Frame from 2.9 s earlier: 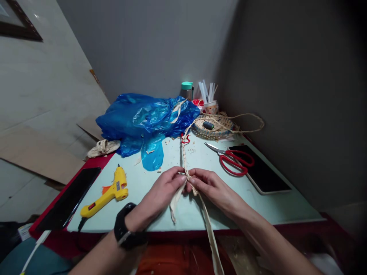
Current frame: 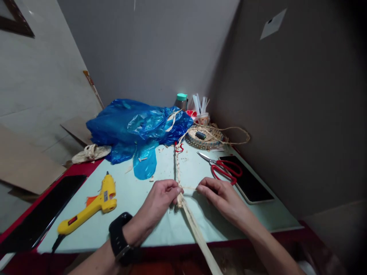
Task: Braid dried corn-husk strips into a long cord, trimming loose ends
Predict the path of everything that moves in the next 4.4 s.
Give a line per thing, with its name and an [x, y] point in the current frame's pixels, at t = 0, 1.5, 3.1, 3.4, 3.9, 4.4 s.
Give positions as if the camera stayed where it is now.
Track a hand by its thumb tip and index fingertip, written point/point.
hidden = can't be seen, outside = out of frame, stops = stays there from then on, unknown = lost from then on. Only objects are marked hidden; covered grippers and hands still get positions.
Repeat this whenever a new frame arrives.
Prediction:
braided corn-husk cord: [178, 176] [176, 178] hidden [175, 173] [174, 168] [177, 173]
thin dried corn-husk strip: [173, 122] [173, 122] [183, 116] [184, 128] [176, 174] [180, 181]
right hand: [200, 187]/[202, 198] [208, 189]/[203, 193] [185, 122]/[184, 109] [183, 129]/[179, 133] [182, 174]/[180, 182] [186, 183]/[181, 186]

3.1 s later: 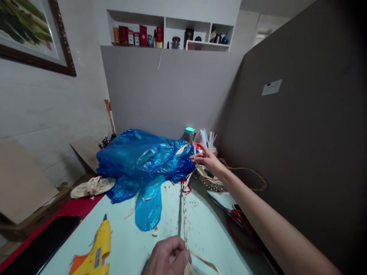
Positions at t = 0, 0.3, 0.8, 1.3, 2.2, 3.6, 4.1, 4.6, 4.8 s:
braided corn-husk cord: hidden [186, 229] [186, 222] [189, 229] [188, 234] stops
thin dried corn-husk strip: [194, 154] [198, 173] [192, 242] [199, 253] [198, 266] hidden hidden hidden hidden
right hand: [195, 159]/[194, 145] [195, 170]/[190, 173] [197, 236]/[194, 247] [201, 250]/[194, 251] [206, 264]/[198, 267] outside [190, 258]/outside [191, 258]/[184, 247] [191, 258]/[189, 244]

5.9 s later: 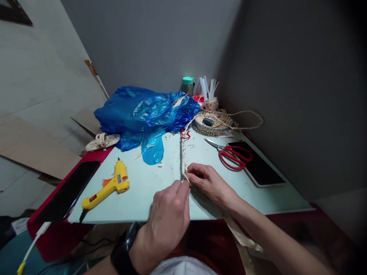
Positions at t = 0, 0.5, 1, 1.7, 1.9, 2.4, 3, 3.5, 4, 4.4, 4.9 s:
left hand: [183, 191]/[189, 186] [184, 204]/[187, 185] [196, 175]/[193, 174] [195, 178]/[194, 182] [193, 177]/[193, 182] [193, 175]/[195, 184] [190, 175]/[192, 173] [186, 182]/[187, 173] [189, 192]/[193, 195] [192, 209]/[198, 205] [195, 181]/[196, 186]
right hand: [186, 175]/[187, 180] [184, 175]/[188, 181] [191, 173]/[191, 177] [196, 180]/[194, 178] [198, 176]/[195, 178] [198, 187]/[192, 189] [196, 174]/[190, 169] [187, 179]/[189, 189] [188, 178]/[186, 187] [190, 179]/[187, 185] [193, 182]/[190, 190]

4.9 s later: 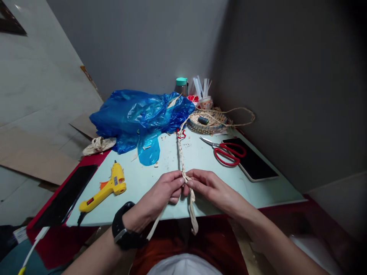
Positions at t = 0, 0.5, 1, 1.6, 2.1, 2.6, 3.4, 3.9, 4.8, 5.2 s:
red-handled scissors: [224, 151] [224, 151] [224, 151] [224, 151] [224, 151] [224, 151] [224, 151] [224, 151] [220, 148] [218, 147]
left hand: [189, 179]/[191, 184] [186, 180]/[183, 194] [184, 180]/[180, 191] [178, 182]/[178, 192] [179, 184]/[181, 194] [179, 195]/[184, 197] [184, 185]/[187, 188] [183, 180]/[186, 192] [184, 176]/[185, 181] [177, 175]/[184, 175]
right hand: [187, 180]/[185, 188] [197, 186]/[195, 193] [188, 204]/[180, 194] [185, 189]/[181, 196] [183, 179]/[186, 193] [183, 180]/[187, 196] [185, 181]/[183, 194] [183, 186]/[176, 177] [220, 157]/[218, 147] [222, 152]/[220, 149]

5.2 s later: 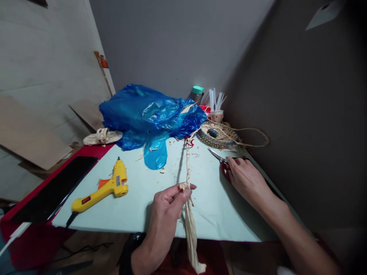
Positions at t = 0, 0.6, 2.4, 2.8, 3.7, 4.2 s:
braided corn-husk cord: [188, 172] [187, 170] [195, 174] [189, 176] [194, 177] [194, 177]
red-handled scissors: [226, 163] [217, 223] hidden [224, 166] [229, 169] [229, 169]
left hand: [190, 189]/[194, 189] [190, 189]/[195, 192] [200, 192]/[203, 188] [194, 193]/[198, 195] [198, 199]/[200, 211] [197, 201]/[199, 212]
right hand: [231, 169]/[229, 165] [222, 233]/[215, 197] unknown

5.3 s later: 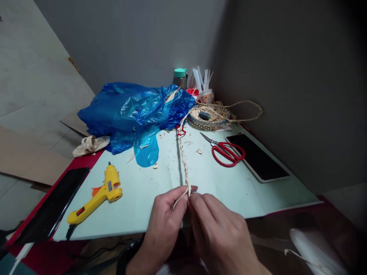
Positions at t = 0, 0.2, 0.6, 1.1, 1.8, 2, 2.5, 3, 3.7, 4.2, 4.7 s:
braided corn-husk cord: [186, 171] [184, 170] [179, 169] [183, 172] [183, 172] [182, 171] [186, 172] [184, 173] [183, 173] [182, 174] [178, 173]
left hand: [191, 194]/[198, 194] [186, 190]/[195, 190] [187, 194]/[191, 195] [185, 196]/[181, 204] [193, 214]/[197, 205] [193, 217]/[197, 209] [195, 195]/[198, 192] [192, 198]/[188, 197] [190, 190]/[185, 197] [188, 190]/[181, 198] [186, 190]/[180, 196]
right hand: [198, 207]/[188, 205] [194, 214]/[182, 200] [182, 193]/[177, 190] [187, 188]/[190, 209] [186, 191]/[191, 207] [185, 193]/[189, 207] [192, 196]/[187, 209] [191, 201]/[196, 210] [192, 203]/[194, 212] [193, 198]/[196, 211] [195, 159]/[190, 154]

